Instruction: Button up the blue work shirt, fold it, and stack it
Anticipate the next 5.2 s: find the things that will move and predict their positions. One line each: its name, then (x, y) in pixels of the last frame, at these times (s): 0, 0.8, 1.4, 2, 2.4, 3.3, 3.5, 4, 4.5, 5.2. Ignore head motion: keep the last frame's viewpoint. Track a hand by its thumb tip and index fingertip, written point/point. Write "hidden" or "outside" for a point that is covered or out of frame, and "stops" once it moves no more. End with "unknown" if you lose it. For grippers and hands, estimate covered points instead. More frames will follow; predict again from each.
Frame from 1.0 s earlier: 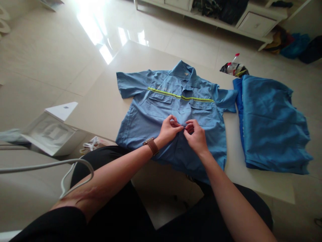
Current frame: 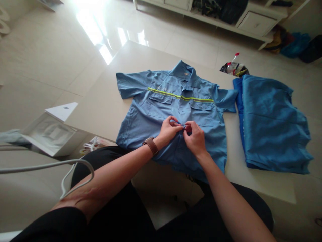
blue work shirt with yellow stripe: (177, 116) (177, 115) (177, 115) (177, 119) (177, 123) (178, 126) (179, 125) (181, 126) (181, 125) (179, 122)
left hand: (185, 128)/(178, 122) (184, 131)/(179, 123) (181, 135)/(183, 125) (173, 136)/(177, 126) (171, 136)/(174, 130) (173, 140)/(177, 134) (177, 132)/(178, 127) (177, 129)/(179, 129) (178, 128)/(181, 128) (182, 129)/(183, 129)
right hand: (185, 131)/(184, 127) (185, 126)/(190, 123) (185, 130)/(189, 127) (182, 133)/(182, 132) (181, 144)/(178, 141) (181, 132)/(180, 133) (183, 131)/(182, 131) (183, 131)/(184, 126) (182, 131)/(182, 129) (184, 130)/(183, 131)

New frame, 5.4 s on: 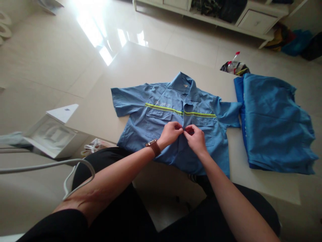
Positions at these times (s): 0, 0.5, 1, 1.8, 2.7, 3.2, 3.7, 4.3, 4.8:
blue work shirt with yellow stripe: (180, 122) (180, 122) (181, 123) (182, 125) (179, 125) (178, 129) (180, 136) stops
left hand: (181, 129)/(182, 129) (181, 129)/(183, 128) (182, 130)/(182, 129) (181, 133)/(184, 123) (174, 134)/(178, 123) (169, 135)/(178, 127) (173, 139)/(184, 133) (178, 126)/(180, 123) (178, 126)/(181, 125)
right hand: (183, 130)/(184, 130) (185, 128)/(185, 131) (185, 128)/(185, 130) (185, 127)/(187, 129) (183, 132)/(182, 129) (182, 136)/(178, 131) (187, 132)/(183, 123) (189, 128)/(189, 124) (188, 129)/(191, 124)

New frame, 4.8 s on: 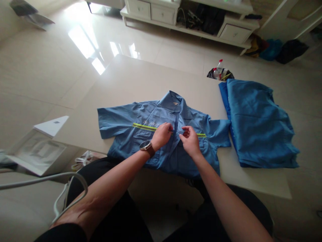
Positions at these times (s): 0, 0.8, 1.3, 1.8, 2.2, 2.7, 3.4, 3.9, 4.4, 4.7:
right hand: (179, 134)/(181, 129) (178, 134)/(177, 129) (178, 135)/(178, 129) (177, 134)/(176, 134) (177, 133)/(177, 135) (178, 133)/(178, 135) (177, 135)/(176, 136) (178, 134)/(178, 136) stops

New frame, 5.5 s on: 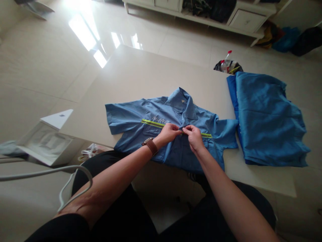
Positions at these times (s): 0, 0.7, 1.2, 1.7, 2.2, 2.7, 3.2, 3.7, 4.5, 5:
left hand: (184, 133)/(180, 135) (180, 132)/(179, 135) (174, 134)/(176, 124) (178, 114)/(179, 109) (167, 103)/(168, 102) (166, 98)/(163, 103) (162, 99)/(162, 96) (164, 95)/(165, 98) (168, 106)/(169, 96) (167, 100)/(166, 102)
right hand: (181, 127)/(184, 129) (182, 130)/(183, 130) (183, 127)/(183, 128) (191, 116)/(194, 116) (205, 111)/(208, 115) (209, 114)/(211, 113) (209, 113)/(210, 111) (206, 111)/(207, 110) (206, 114)/(205, 112) (205, 115)/(204, 117)

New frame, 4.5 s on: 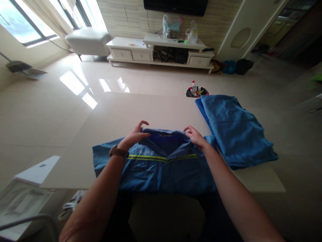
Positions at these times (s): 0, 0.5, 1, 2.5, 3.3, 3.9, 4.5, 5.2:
blue work shirt with yellow stripe: (166, 165) (165, 165) (165, 165) (163, 162) (153, 153) (151, 151) stops
left hand: (150, 135)/(150, 127) (149, 130)/(149, 131) (148, 130)/(148, 122) (155, 141)/(153, 131) (150, 137)/(147, 128) (148, 167)/(151, 153) (146, 168)/(149, 156) (144, 170)/(148, 159)
right hand: (184, 133)/(183, 132) (184, 134)/(184, 136) (187, 134)/(187, 132) (177, 146)/(178, 134) (180, 121)/(183, 117) (197, 134)/(200, 137) (184, 136)/(182, 134) (180, 146)/(180, 143)

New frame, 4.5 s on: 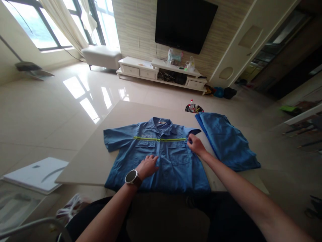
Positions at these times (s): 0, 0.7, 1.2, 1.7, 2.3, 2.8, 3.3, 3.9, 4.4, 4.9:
left hand: (157, 168)/(159, 158) (157, 169)/(159, 160) (157, 169)/(158, 161) (157, 170)/(158, 162) (153, 164)/(154, 154) (122, 139)/(120, 139) (123, 137)/(120, 139) (131, 136)/(130, 134) (142, 152)/(141, 142) (148, 158)/(143, 143)
right hand: (189, 142)/(188, 141) (185, 151)/(184, 149) (182, 148)/(182, 148) (175, 153)/(174, 143) (181, 156)/(180, 148) (186, 168)/(182, 159) stops

